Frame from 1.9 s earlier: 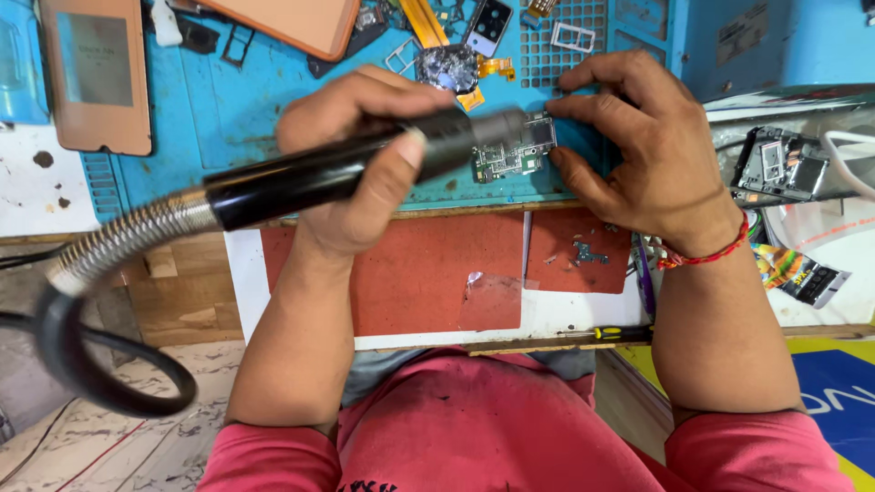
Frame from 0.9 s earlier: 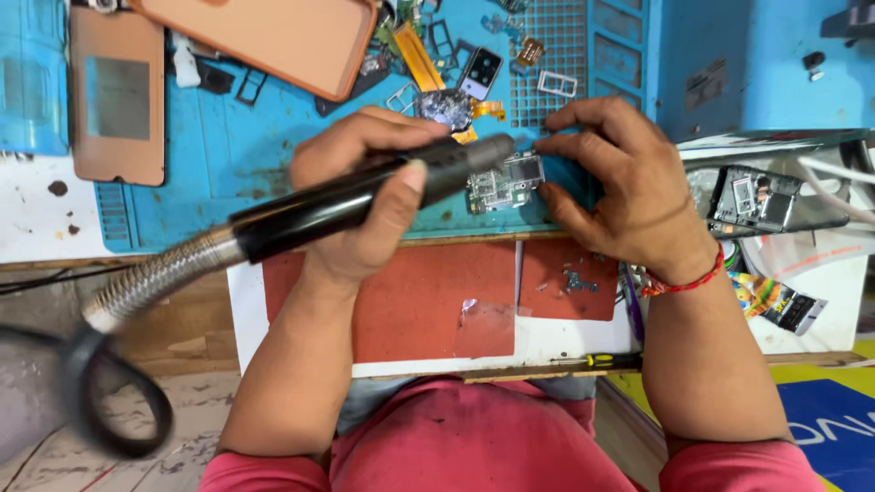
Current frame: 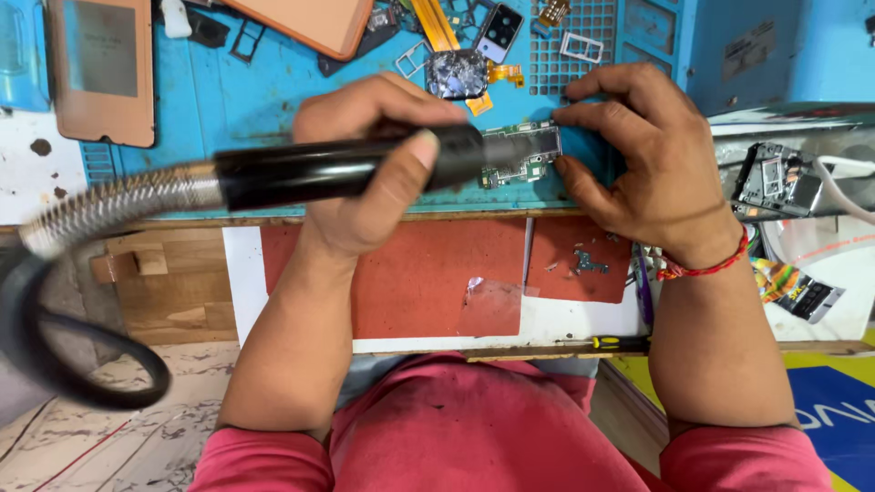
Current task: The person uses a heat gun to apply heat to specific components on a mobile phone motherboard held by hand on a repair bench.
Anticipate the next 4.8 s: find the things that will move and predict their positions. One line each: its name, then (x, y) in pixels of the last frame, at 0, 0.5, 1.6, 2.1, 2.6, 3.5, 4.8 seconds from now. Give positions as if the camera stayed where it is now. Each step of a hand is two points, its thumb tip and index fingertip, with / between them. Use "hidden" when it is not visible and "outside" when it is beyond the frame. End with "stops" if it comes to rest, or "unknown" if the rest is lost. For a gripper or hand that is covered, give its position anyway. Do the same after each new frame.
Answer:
black hot air gun with hose: (342, 168) (317, 158) (331, 162) (344, 161) (342, 167) (327, 151) (354, 171)
left hand: (423, 142)/(434, 112) (411, 126)/(420, 95) (427, 135)/(433, 101) (430, 137)/(432, 111) (423, 139)/(436, 118) (419, 130)/(429, 104) (439, 143)/(443, 112)

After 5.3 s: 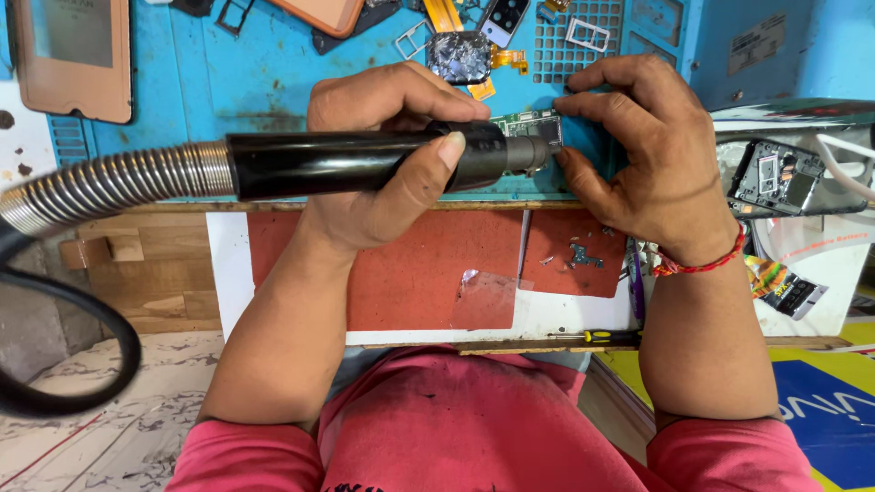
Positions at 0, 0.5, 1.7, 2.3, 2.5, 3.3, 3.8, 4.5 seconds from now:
black hot air gun with hose: (358, 161) (342, 153) (357, 154) (342, 145) (350, 156) (337, 150) (337, 147) (358, 161)
left hand: (448, 140)/(453, 109) (438, 132)/(444, 109) (445, 143)/(453, 117) (433, 113)/(443, 89) (436, 128)/(439, 103) (428, 117)/(429, 92) (420, 121)/(424, 97) (443, 136)/(439, 111)
right hand: (563, 150)/(570, 106) (565, 154)/(568, 105) (570, 152)/(574, 111) (573, 152)/(574, 108) (577, 152)/(581, 116) stops

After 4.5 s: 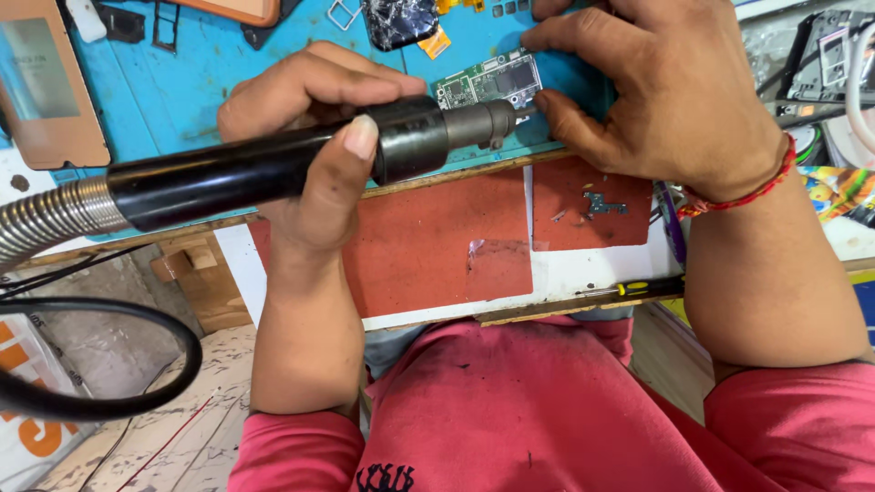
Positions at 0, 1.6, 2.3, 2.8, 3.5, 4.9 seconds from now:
black hot air gun with hose: (273, 165) (298, 151) (273, 147) (271, 144) (258, 135) (275, 133)
left hand: (350, 119)/(365, 84) (366, 99)/(375, 72) (344, 99)/(365, 79) (336, 94)/(366, 69) (323, 68)/(348, 45) (345, 81)/(366, 60)

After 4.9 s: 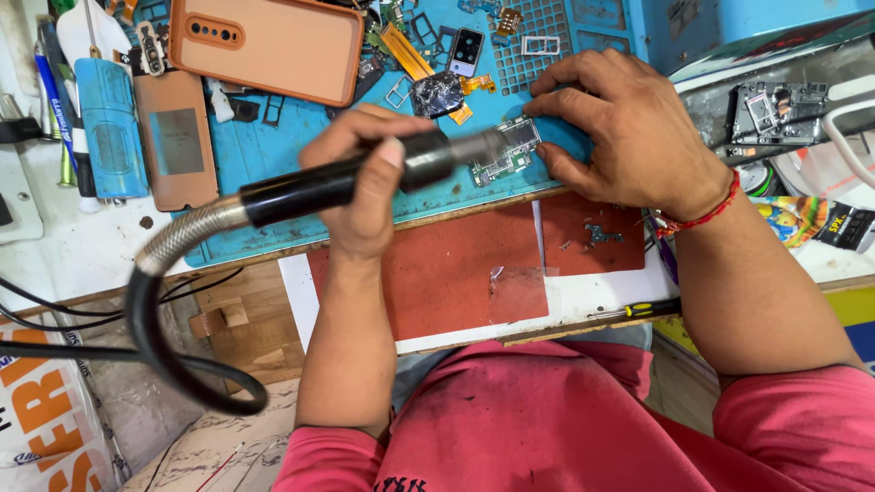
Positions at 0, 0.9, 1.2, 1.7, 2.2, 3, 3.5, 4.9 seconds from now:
black hot air gun with hose: (342, 183) (365, 186) (359, 186) (339, 192) (319, 188) (329, 204) (345, 211) (351, 214)
left hand: (393, 146)/(405, 134) (413, 150)/(418, 128) (412, 152)/(418, 129) (391, 159)/(405, 142) (357, 151)/(378, 139) (377, 176)/(391, 156) (394, 178)/(403, 157) (400, 184)/(406, 162)

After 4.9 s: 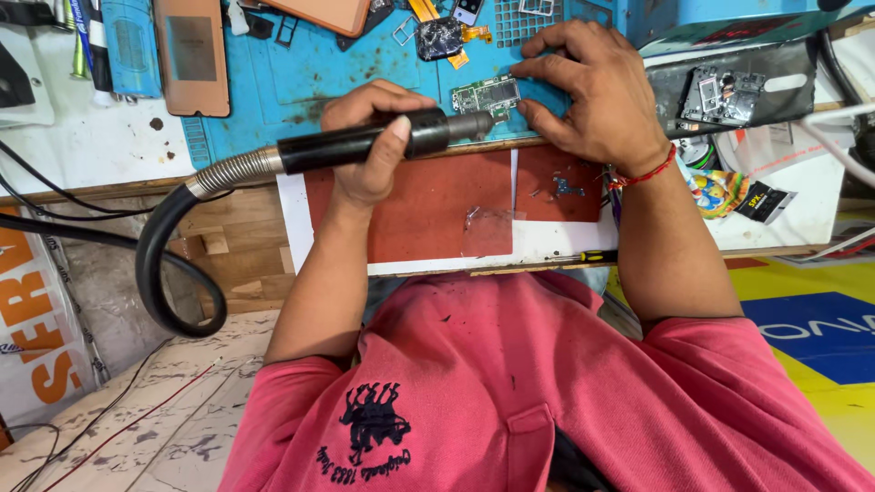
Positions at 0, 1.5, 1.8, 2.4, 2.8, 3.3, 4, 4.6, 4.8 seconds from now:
black hot air gun with hose: (358, 144) (355, 134) (352, 136) (358, 144) (366, 124) (359, 137) (358, 132) (374, 146) (363, 135)
left hand: (405, 121)/(411, 104) (399, 108)/(404, 90) (397, 110)/(404, 90) (399, 114)/(404, 93) (408, 100)/(417, 88) (400, 111)/(410, 97) (399, 108)/(409, 84) (416, 125)/(424, 102) (408, 114)/(416, 93)

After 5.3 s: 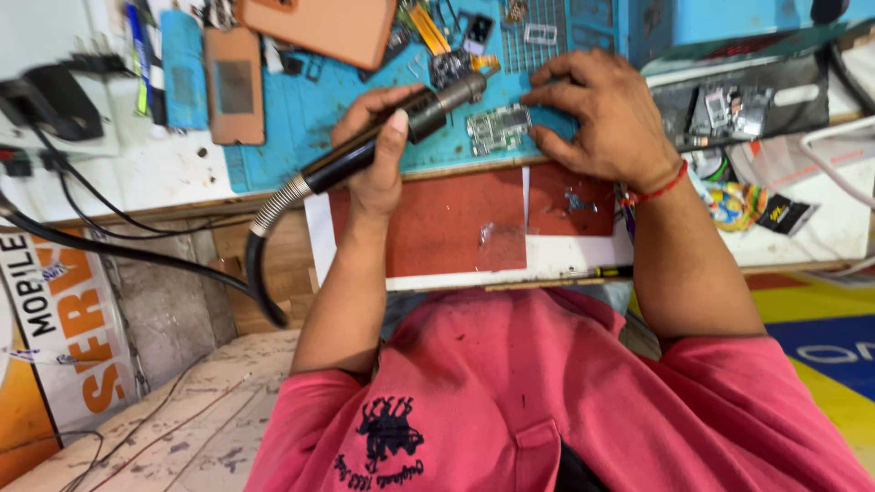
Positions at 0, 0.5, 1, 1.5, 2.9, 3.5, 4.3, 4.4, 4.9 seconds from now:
black hot air gun with hose: (369, 146) (383, 158) (384, 157) (386, 159) (371, 157) (372, 157) (368, 154) (382, 163) (365, 154)
left hand: (407, 127)/(417, 107) (424, 137)/(430, 120) (420, 133)/(430, 116) (425, 139)/(434, 117) (408, 129)/(417, 113) (412, 134)/(424, 116) (412, 134)/(420, 117) (420, 141)/(428, 126) (406, 132)/(415, 116)

